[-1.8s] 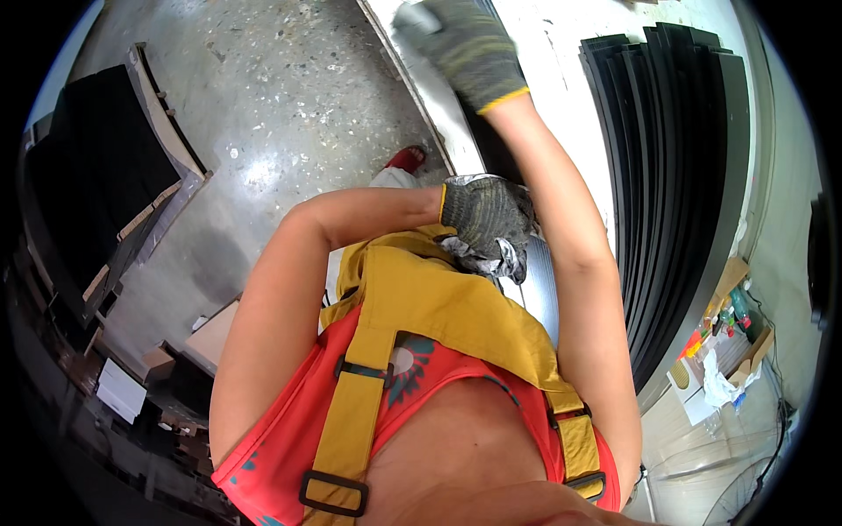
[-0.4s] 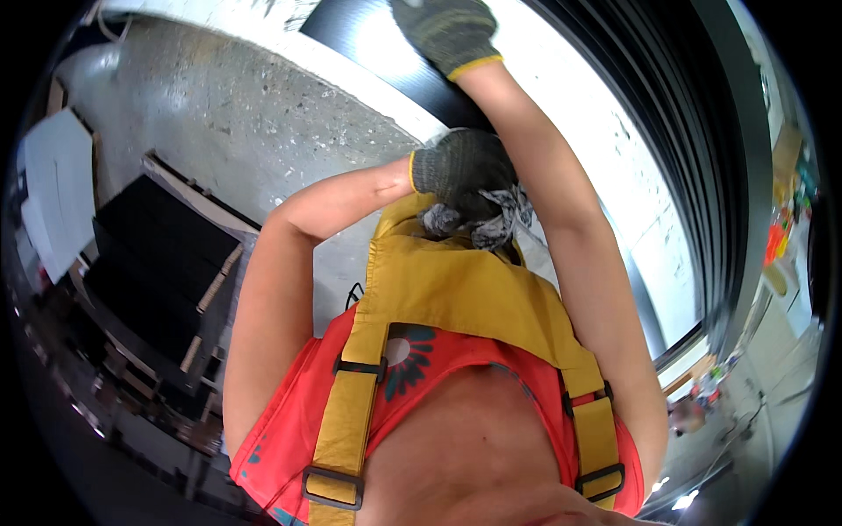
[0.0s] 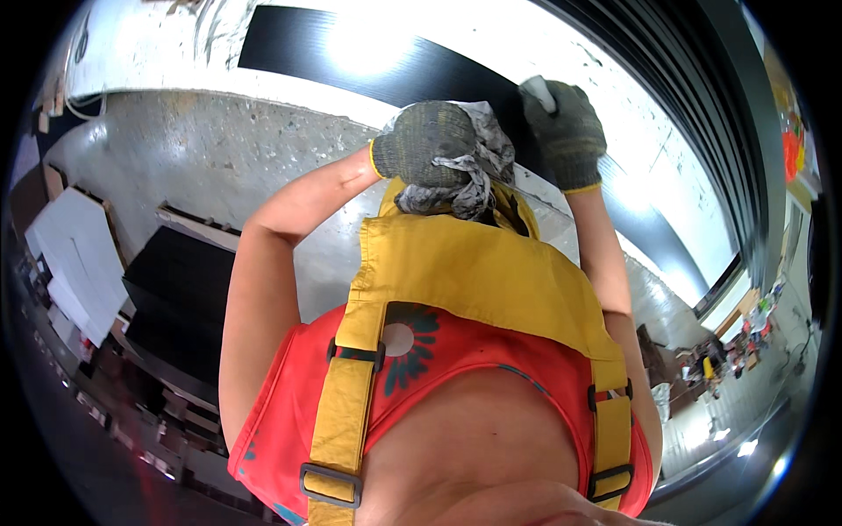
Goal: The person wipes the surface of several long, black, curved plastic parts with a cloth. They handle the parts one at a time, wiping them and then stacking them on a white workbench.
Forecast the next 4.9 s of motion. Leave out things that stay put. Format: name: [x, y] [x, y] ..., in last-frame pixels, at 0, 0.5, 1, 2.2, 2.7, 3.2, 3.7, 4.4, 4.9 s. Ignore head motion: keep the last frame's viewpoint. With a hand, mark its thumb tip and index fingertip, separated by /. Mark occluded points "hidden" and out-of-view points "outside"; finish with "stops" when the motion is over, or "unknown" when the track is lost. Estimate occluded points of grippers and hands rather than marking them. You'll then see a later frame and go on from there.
crumpled grey cloth: [471, 164] [447, 152] [522, 179] [645, 225] [637, 219] [635, 215] [653, 175] [649, 170] [657, 134]
small grey sanding pad: [539, 95] [600, 137] [647, 187] [706, 263] [696, 265] [683, 268] [669, 270] [661, 265] [655, 261]
left hand: [459, 156]/[488, 137] [434, 160]/[441, 137] [527, 179]/[536, 162] [638, 226]/[650, 223] [632, 216]/[644, 219] [631, 215]/[641, 212] [666, 172]/[664, 157] [658, 170]/[657, 144] [636, 133]/[664, 119]
right hand: [537, 90]/[541, 94] [596, 132]/[595, 135] [644, 186]/[645, 185] [706, 265]/[702, 265] [713, 278]/[706, 279] [697, 302]/[688, 302] [664, 271]/[674, 272] [685, 286]/[683, 290] [650, 257]/[655, 260]

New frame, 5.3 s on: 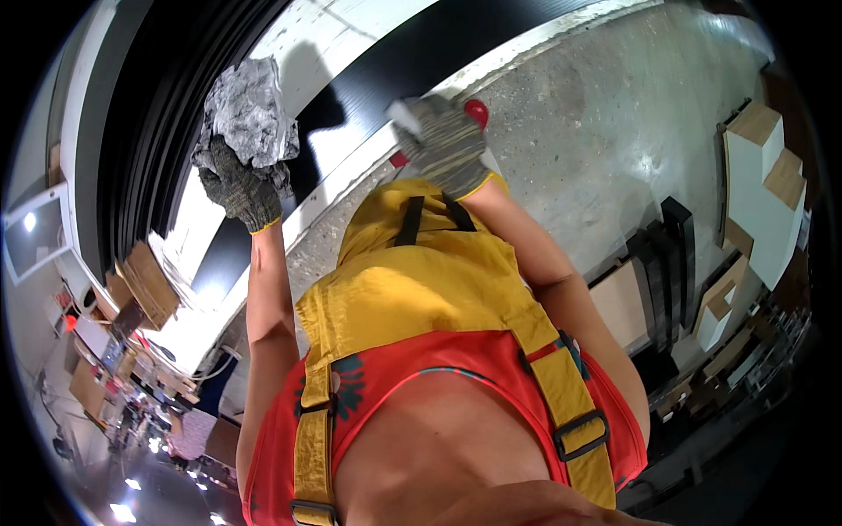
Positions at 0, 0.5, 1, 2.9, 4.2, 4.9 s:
crumpled grey cloth: [250, 116] [219, 269] [236, 293] [249, 222] [287, 113] [294, 116]
small grey sanding pad: [404, 116] [427, 106] [313, 191] [313, 60] [308, 47] [188, 224]
left hand: [233, 151]/[209, 144] [220, 293]/[206, 288] [239, 311]/[233, 309] [236, 224]/[228, 221] [315, 110]/[285, 94] [195, 221]/[192, 216]
right hand: [410, 121]/[410, 103] [432, 97]/[435, 81] [329, 182]/[334, 172] [330, 40]/[346, 26] [334, 25]/[335, 14] [299, 138]/[286, 109]

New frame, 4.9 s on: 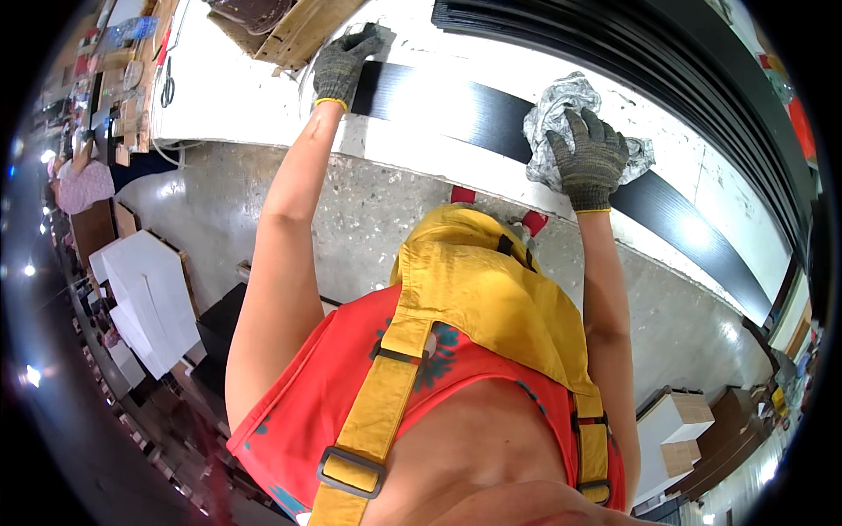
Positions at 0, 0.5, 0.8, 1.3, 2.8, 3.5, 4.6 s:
crumpled grey cloth: [568, 125] [570, 130] [694, 224] [745, 277] [767, 310] [736, 279] [668, 227]
small grey sanding pad: [379, 39] [308, 38] stops
left hand: [379, 44]/[373, 35] [471, 123]/[476, 75] [448, 116]/[456, 72] [619, 226]/[668, 185] [674, 196]/[681, 185] [683, 203]/[693, 194] [423, 59]/[433, 48]
right hand: [549, 138]/[569, 112] [525, 125]/[549, 101] [662, 195]/[675, 187] [709, 237]/[723, 229] [754, 276]/[759, 273] [704, 247]/[724, 238] [626, 205]/[640, 190]

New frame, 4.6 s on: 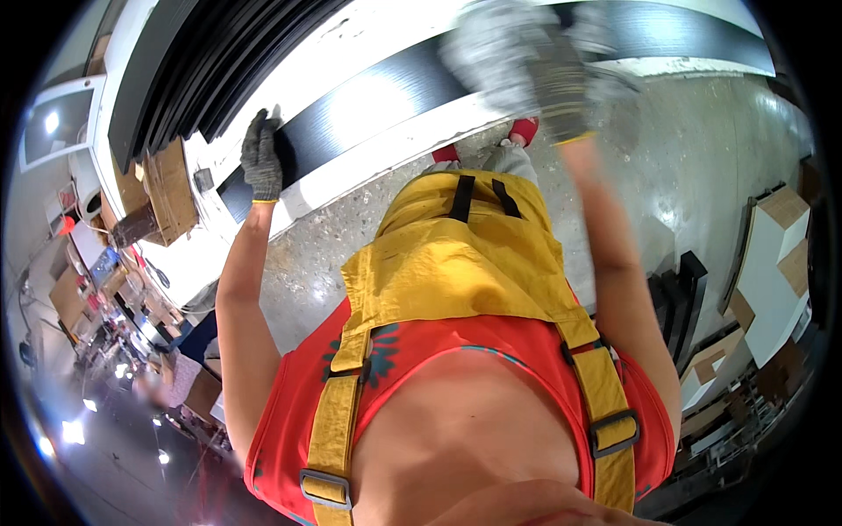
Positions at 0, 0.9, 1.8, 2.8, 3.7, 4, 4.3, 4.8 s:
crumpled grey cloth: [513, 53] [300, 157] [219, 226] [226, 245] stops
long black panel: [441, 71] [441, 71] [441, 71] [464, 83] [444, 57] [451, 58] [464, 56] [469, 45]
left hand: [267, 129]/[268, 115] [392, 143]/[346, 99] [225, 206]/[195, 211] [384, 177]/[362, 129] [333, 157]/[327, 135] [340, 159]/[333, 140] [399, 115]/[393, 91] [417, 105]/[403, 87]
right hand: [501, 67]/[501, 44] [363, 100]/[353, 79] [458, 71]/[456, 29] [486, 98]/[492, 54] [510, 142]/[508, 115] [518, 130]/[508, 100] [571, 128]/[564, 108] [652, 53]/[655, 27]

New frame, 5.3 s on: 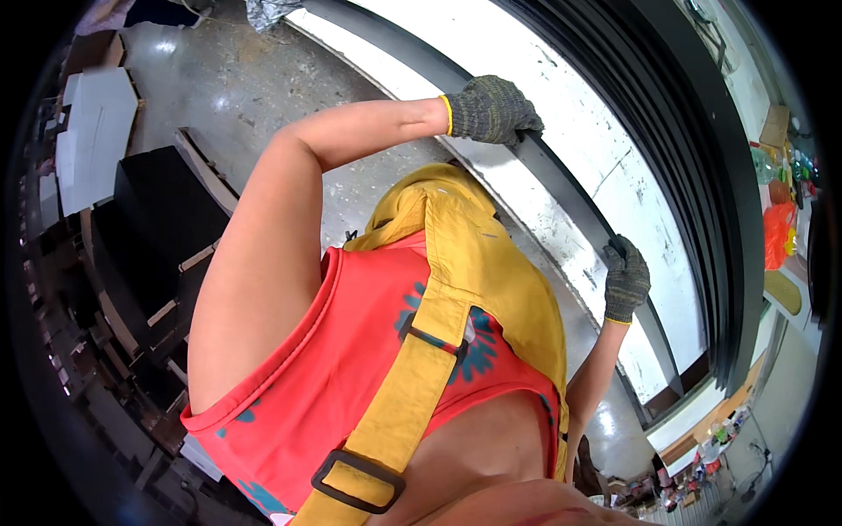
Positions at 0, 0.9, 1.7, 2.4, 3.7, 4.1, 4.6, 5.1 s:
long black panel: [553, 171] [570, 189] [551, 185] [551, 185] [551, 185] [551, 185] [551, 185] hidden
bundle of long black panels: [710, 112] [710, 112] [710, 112] [728, 187] [677, 189] [673, 247] [633, 286] [616, 252]
left hand: [514, 140]/[533, 130] [528, 184]/[550, 145] [592, 105]/[614, 55] [714, 136]/[739, 125] [604, 109]/[629, 77] [582, 165]/[597, 131] [507, 183]/[536, 149] [531, 151]/[553, 131]
right hand: [607, 249]/[620, 237] [680, 257]/[687, 249] [678, 257]/[689, 240] [709, 239]/[711, 223] [676, 213]/[682, 194] [717, 315]/[721, 297] [662, 330]/[665, 318] [634, 293]/[634, 283]

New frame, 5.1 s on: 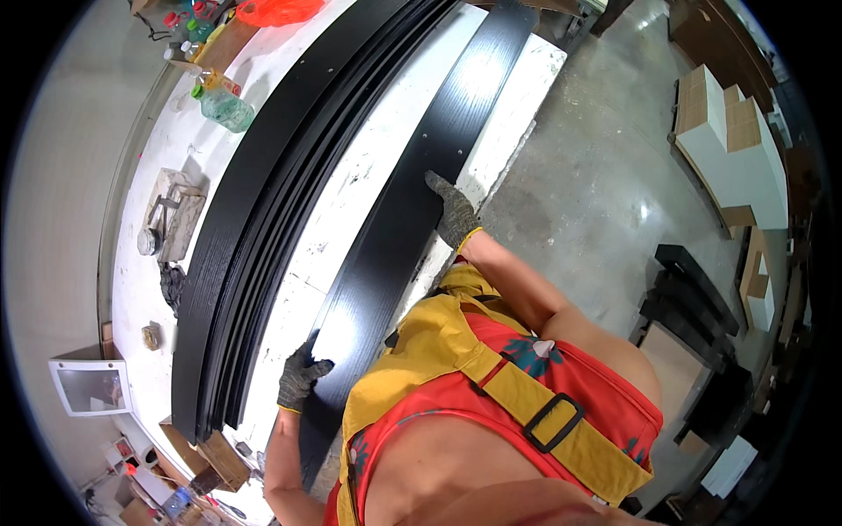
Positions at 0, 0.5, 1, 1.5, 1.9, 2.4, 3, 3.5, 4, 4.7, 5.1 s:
bundle of long black panels: [391, 237] [378, 236] [376, 260] [344, 296] [335, 285] [338, 298] [339, 293] [390, 242] stops
bundle of long black panels: [250, 178] [250, 178] [250, 178] [250, 178] [250, 178] [250, 178] [250, 178] [250, 178] [286, 157] [294, 180] [315, 190]
left hand: [333, 365]/[318, 332] [304, 351]/[298, 336] [292, 344]/[273, 332] [313, 408]/[320, 416] [295, 398]/[313, 411] [294, 399]/[316, 420] [292, 472]/[297, 472] [225, 296]/[175, 258] [255, 253]/[226, 186] [275, 266]/[241, 202] [297, 286]/[254, 225]
right hand: [430, 179]/[423, 175] [407, 190]/[412, 198] [423, 187]/[408, 182] [333, 257]/[331, 250] [326, 257]/[321, 264] [333, 291]/[325, 280] [323, 304]/[316, 293] [305, 271]/[297, 257] [309, 173]/[307, 166] [306, 170]/[305, 172] [333, 183]/[322, 183]

